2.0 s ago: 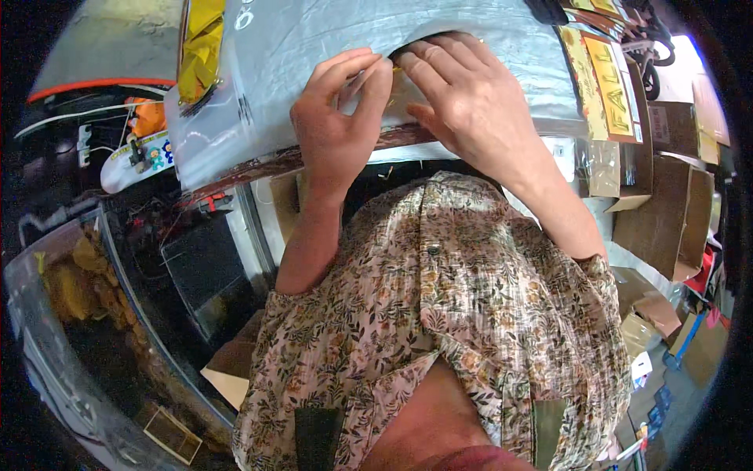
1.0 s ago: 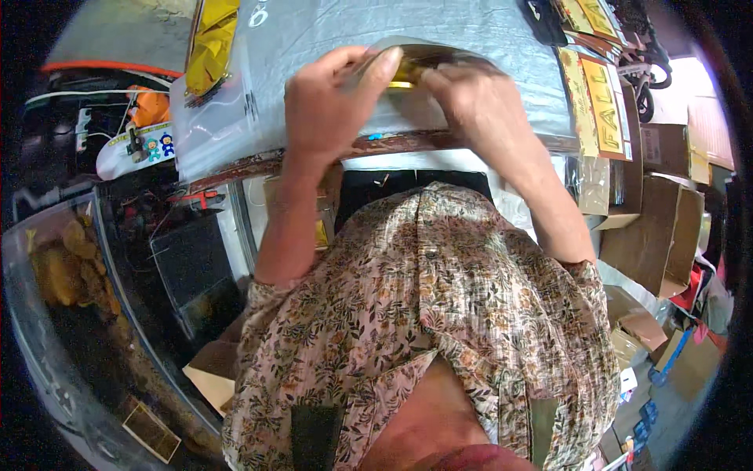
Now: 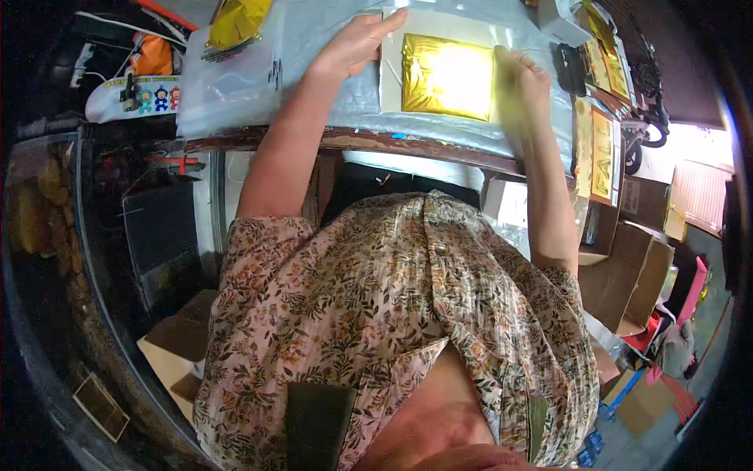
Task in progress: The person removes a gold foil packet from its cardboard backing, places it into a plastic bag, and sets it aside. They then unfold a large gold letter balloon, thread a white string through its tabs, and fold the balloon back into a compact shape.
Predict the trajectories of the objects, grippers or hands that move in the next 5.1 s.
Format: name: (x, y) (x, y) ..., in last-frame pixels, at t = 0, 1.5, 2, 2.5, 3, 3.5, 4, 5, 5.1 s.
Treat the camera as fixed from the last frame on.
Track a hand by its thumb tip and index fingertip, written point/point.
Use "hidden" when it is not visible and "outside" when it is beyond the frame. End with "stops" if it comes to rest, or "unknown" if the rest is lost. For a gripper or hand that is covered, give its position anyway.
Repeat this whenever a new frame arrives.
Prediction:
left hand: (404, 15)/(409, 29) (385, 5)/(400, 9) outside/(414, 7) (414, 18)/(424, 15) (421, 14)/(434, 13) (417, 10)/(437, 14) (382, 9)/(380, 4) (400, 35)/(407, 30) (403, 33)/(407, 28)
right hand: (499, 54)/(498, 56) (500, 50)/(493, 53) (509, 39)/(503, 37) (511, 45)/(511, 42) (448, 20)/outside outside (621, 291)/(632, 300) (490, 61)/(478, 46) (486, 53)/(481, 36)

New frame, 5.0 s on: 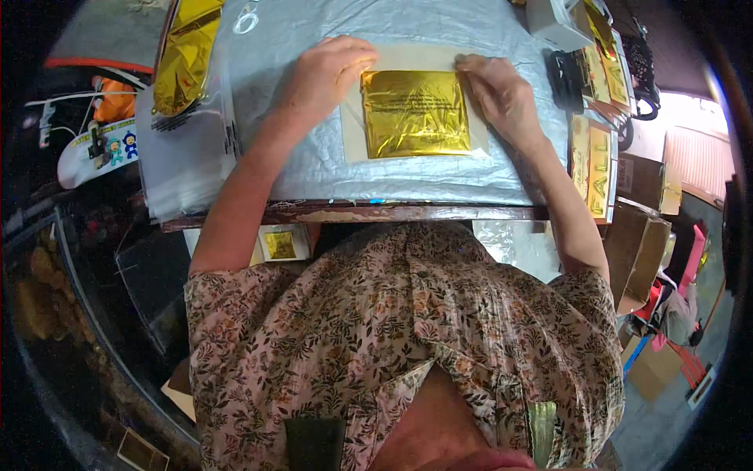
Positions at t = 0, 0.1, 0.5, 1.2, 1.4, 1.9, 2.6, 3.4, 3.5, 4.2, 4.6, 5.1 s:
left hand: (367, 65)/(375, 56) (370, 62)/(375, 53) (353, 55)/(351, 27) (369, 55)/(354, 34) (373, 54)/(357, 33) (366, 51)/(358, 34) (364, 52)/(377, 42) (331, 71)/(362, 53) (331, 70)/(362, 51) (320, 70)/(355, 46) stops
right hand: (477, 82)/(462, 65) (471, 71)/(465, 51) (469, 66)/(477, 28) (474, 69)/(486, 35) (470, 70)/(494, 40) (469, 54)/(467, 19) (470, 55)/(468, 49) (411, 67)/(416, 25) (397, 78)/(408, 34) (448, 81)/(468, 41) (448, 78)/(458, 41) (443, 82)/(444, 51)

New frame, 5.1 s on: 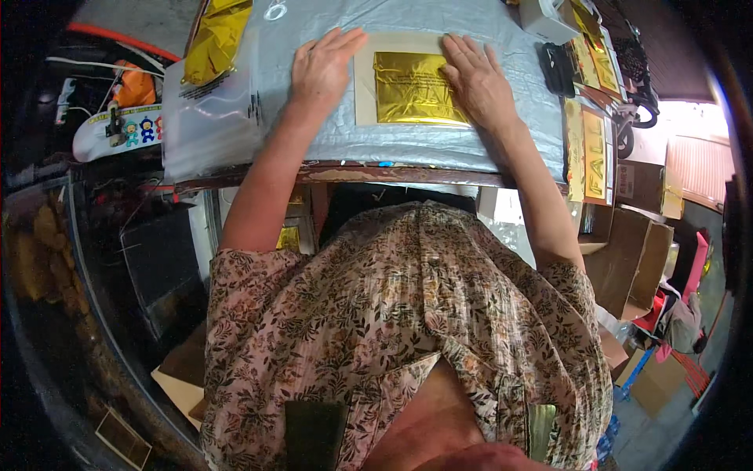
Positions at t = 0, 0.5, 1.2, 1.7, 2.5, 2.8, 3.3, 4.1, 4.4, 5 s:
clear bag with folded gold foil and cardboard backing: (418, 84) (410, 83) (407, 88) (409, 74) (363, 136) (363, 155) (340, 190) (291, 247) (291, 247) hidden
left hand: (338, 54)/(364, 36) (343, 54)/(366, 37) (335, 43)/(349, 26) (346, 45)/(360, 41) (258, 156)/(282, 123) (281, 167)/(291, 155) (274, 174)/(288, 168) (269, 238)/(261, 235) (193, 215)/(176, 216) outside
right hand: (445, 69)/(446, 43) (416, 71)/(411, 42) (461, 48)/(465, 41) (503, 53)/(495, 48) (492, 75)/(462, 84) (446, 101)/(444, 113) (399, 120)/(401, 149) (415, 211)/(408, 209) (445, 191)/(436, 185) (486, 134)/(474, 129)

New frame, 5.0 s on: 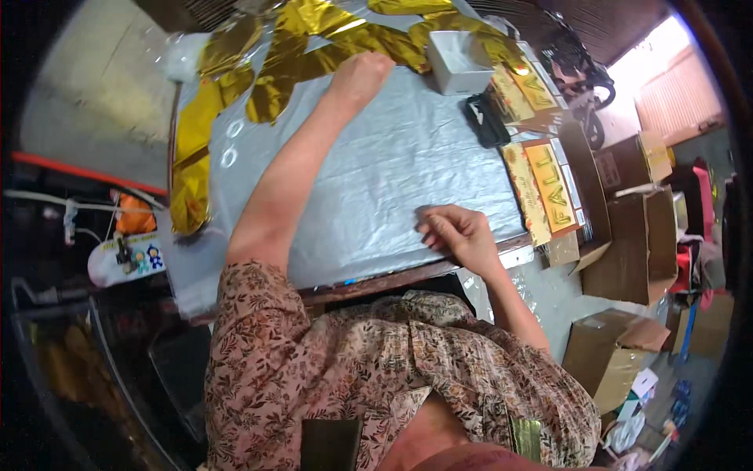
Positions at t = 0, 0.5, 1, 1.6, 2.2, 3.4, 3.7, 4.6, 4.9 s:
gold foil letter A balloon: (324, 38) (324, 39) (315, 48) (317, 41) (323, 48) (249, 71) (189, 98) (351, 168) (355, 138)
left hand: (382, 73)/(384, 68) (398, 61)/(395, 57) (398, 45)/(386, 46) (387, 19)/(377, 32) outside (142, 22)/(158, 16) (69, 58)/(78, 49) (403, 217)/(401, 176) (268, 235)/(264, 220)
right hand: (432, 219)/(421, 217) (428, 230)/(419, 226) (451, 156)/(438, 146) (420, 36)/(419, 30) (417, 38)/(414, 39) (328, 60)/(332, 38) (327, 60)/(331, 37) (379, 149)/(367, 117) (377, 137)/(373, 106)

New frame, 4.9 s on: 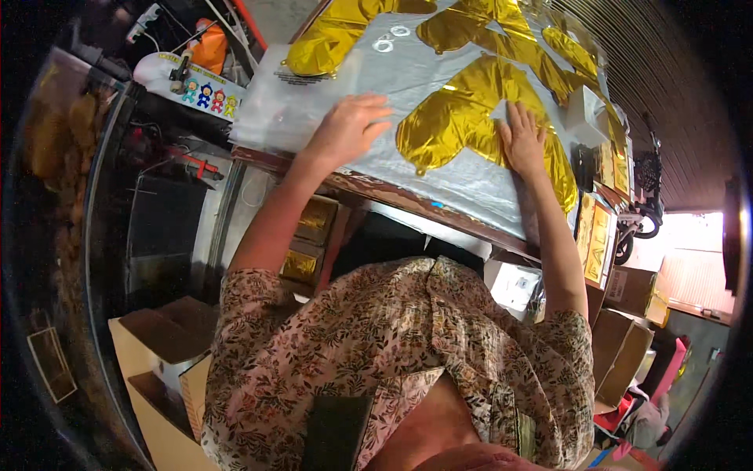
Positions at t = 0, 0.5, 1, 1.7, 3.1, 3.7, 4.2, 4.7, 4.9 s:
coil of white ribbon: (400, 31) (400, 31) (400, 31) (400, 31) outside outside (548, 15) (514, 54) (506, 62)
left hand: (385, 125)/(388, 112) (379, 47)/(374, 44) (378, 49)/(376, 43) (318, 14)/(318, 10) outside outside (437, 47)/(440, 44) (503, 26)/(492, 20) (524, 35)/(518, 25)
right hand: (500, 124)/(511, 103) (474, 123)/(480, 98) (463, 128)/(471, 104) (461, 130)/(470, 104) (490, 48)/(490, 32) outside (562, 22)/(560, 15) (520, 49)/(524, 48) (515, 59)/(515, 55)

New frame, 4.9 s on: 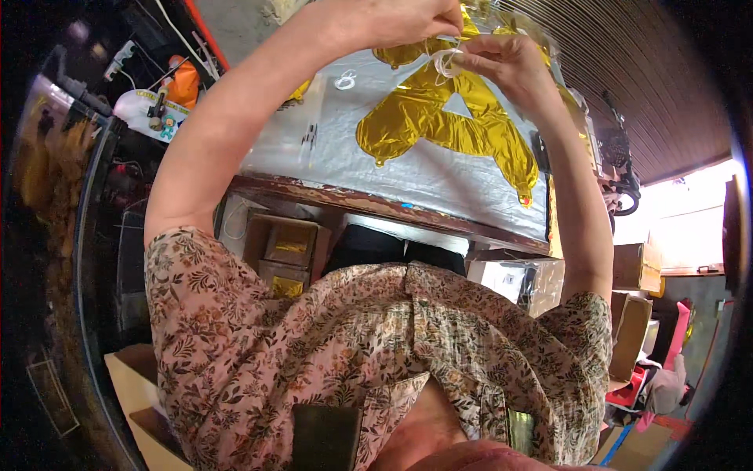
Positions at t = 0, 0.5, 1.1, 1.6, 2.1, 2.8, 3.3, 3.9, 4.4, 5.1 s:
coil of white ribbon: (447, 62) (462, 57) (477, 38) (462, 52) (449, 61) (374, 62) (358, 63) stops
gold foil letter L balloon: (301, 87) (301, 87) (301, 87) (301, 87) (301, 87) (301, 87) (301, 87) (301, 87) (259, 61) (239, 53)
left hand: (457, 34)/(452, 27) (475, 18)/(470, 29) (455, 52)/(457, 54) (447, 63)/(441, 54) (445, 37)/(449, 47) (375, 62)/(366, 63) (356, 60)/(343, 52) (297, 92)/(299, 87) (276, 98)/(274, 89) (273, 85)/(274, 77)
right hand: (458, 59)/(459, 56) (477, 60)/(477, 45) (491, 40)/(490, 25) (473, 52)/(474, 43) (462, 60)/(458, 56) (435, 91)/(434, 86) (461, 149)/(464, 131) (452, 161)/(458, 133) (368, 106)/(356, 83) (303, 70)/(307, 73)

